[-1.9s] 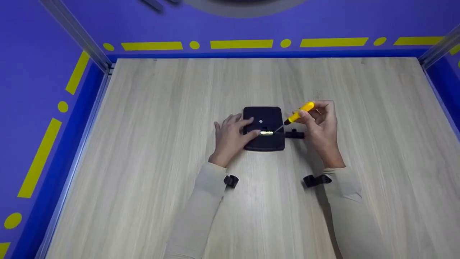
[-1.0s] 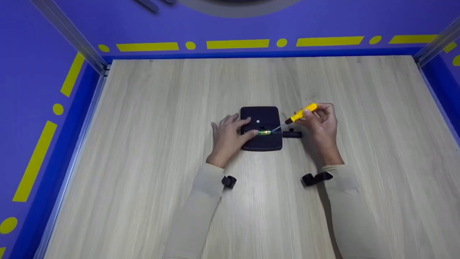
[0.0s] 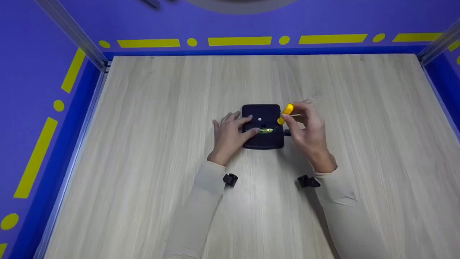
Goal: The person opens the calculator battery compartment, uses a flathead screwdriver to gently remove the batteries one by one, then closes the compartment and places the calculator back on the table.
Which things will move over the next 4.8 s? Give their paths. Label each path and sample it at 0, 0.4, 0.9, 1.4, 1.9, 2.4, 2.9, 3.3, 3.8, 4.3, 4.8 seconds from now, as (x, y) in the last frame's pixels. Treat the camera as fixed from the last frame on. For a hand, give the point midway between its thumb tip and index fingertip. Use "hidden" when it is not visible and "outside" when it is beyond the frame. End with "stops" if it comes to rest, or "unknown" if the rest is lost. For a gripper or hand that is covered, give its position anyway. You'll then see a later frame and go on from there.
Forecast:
yellow-handled screwdriver: (284, 116) (283, 115) (274, 117) (280, 115) (290, 113) (295, 113) (296, 112) (295, 112) (294, 113) (298, 110) (318, 102)
right hand: (289, 114) (284, 115) (276, 118) (283, 115) (297, 109) (308, 106) (310, 107) (307, 107) (306, 107) (312, 105) (330, 101)

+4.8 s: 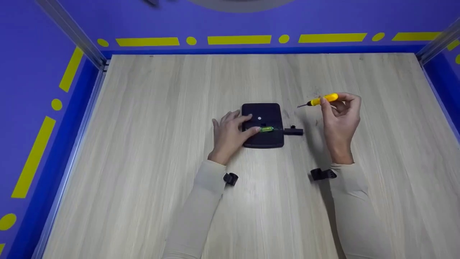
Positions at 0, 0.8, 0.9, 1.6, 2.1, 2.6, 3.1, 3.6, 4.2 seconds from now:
yellow-handled screwdriver: (318, 101) (326, 102) (326, 102) (329, 103) (326, 107) (324, 111) stops
right hand: (330, 100) (336, 102) (337, 102) (337, 107) (335, 114) (333, 120) (328, 122) (327, 122) (324, 116)

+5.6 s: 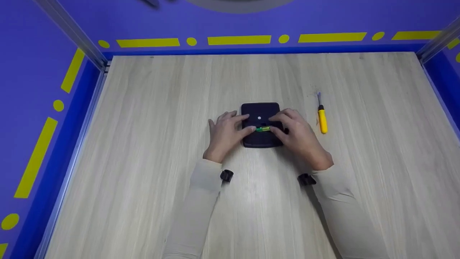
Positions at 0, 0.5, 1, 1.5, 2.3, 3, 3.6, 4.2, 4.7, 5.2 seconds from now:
green battery: (263, 129) (264, 129) (264, 129) (264, 130) (264, 128) (274, 121) (287, 115) (291, 112) (291, 113) (292, 117)
right hand: (273, 128) (269, 133) (268, 133) (267, 133) (268, 130) (279, 124) (291, 119) (295, 117) stops

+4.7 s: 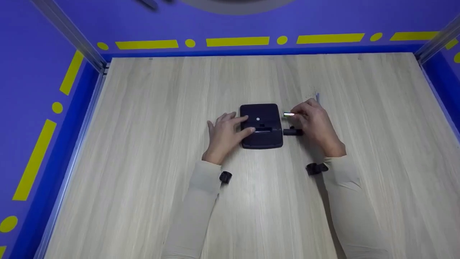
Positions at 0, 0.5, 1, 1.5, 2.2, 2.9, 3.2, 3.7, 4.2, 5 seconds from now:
black battery cover: (293, 132) (293, 132) (293, 132) (293, 132) (293, 132) (290, 132) (290, 131) (290, 130) (291, 130) (288, 121)
right hand: (295, 118) (295, 121) (296, 120) (297, 120) (299, 120) (292, 132) (293, 133) (294, 131) (294, 129) (291, 119)

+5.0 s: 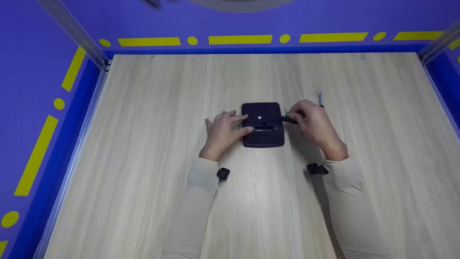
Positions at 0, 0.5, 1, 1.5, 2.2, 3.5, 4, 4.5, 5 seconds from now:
black battery cover: (290, 120) (280, 121) (269, 124) (264, 127) stops
right hand: (293, 118) (284, 119) (273, 123) (268, 126) stops

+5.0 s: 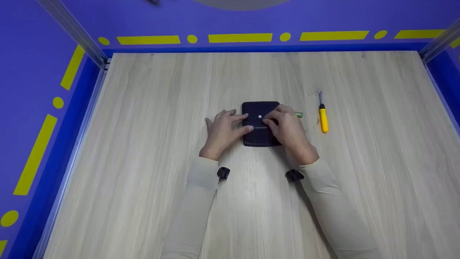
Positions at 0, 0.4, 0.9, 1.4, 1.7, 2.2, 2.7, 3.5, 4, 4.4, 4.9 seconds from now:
black battery cover: (264, 126) (264, 126) (264, 126) (264, 126) (264, 126) (264, 126) (263, 123) (265, 111) hidden hidden hidden
black calculator: (263, 124) (263, 124) (263, 124) (263, 124) (263, 124) (263, 124) (262, 123) (264, 116) (266, 114) (266, 108) (264, 110)
left hand: (251, 124) (252, 124) (251, 121) (249, 115) (250, 115) (247, 120) (247, 126) (248, 118) (248, 114) (247, 110) (246, 107)
right hand: (267, 123) (267, 123) (278, 121) (282, 119) (282, 120) (281, 120) (280, 118) (288, 113) (288, 112) (289, 109) (288, 106)

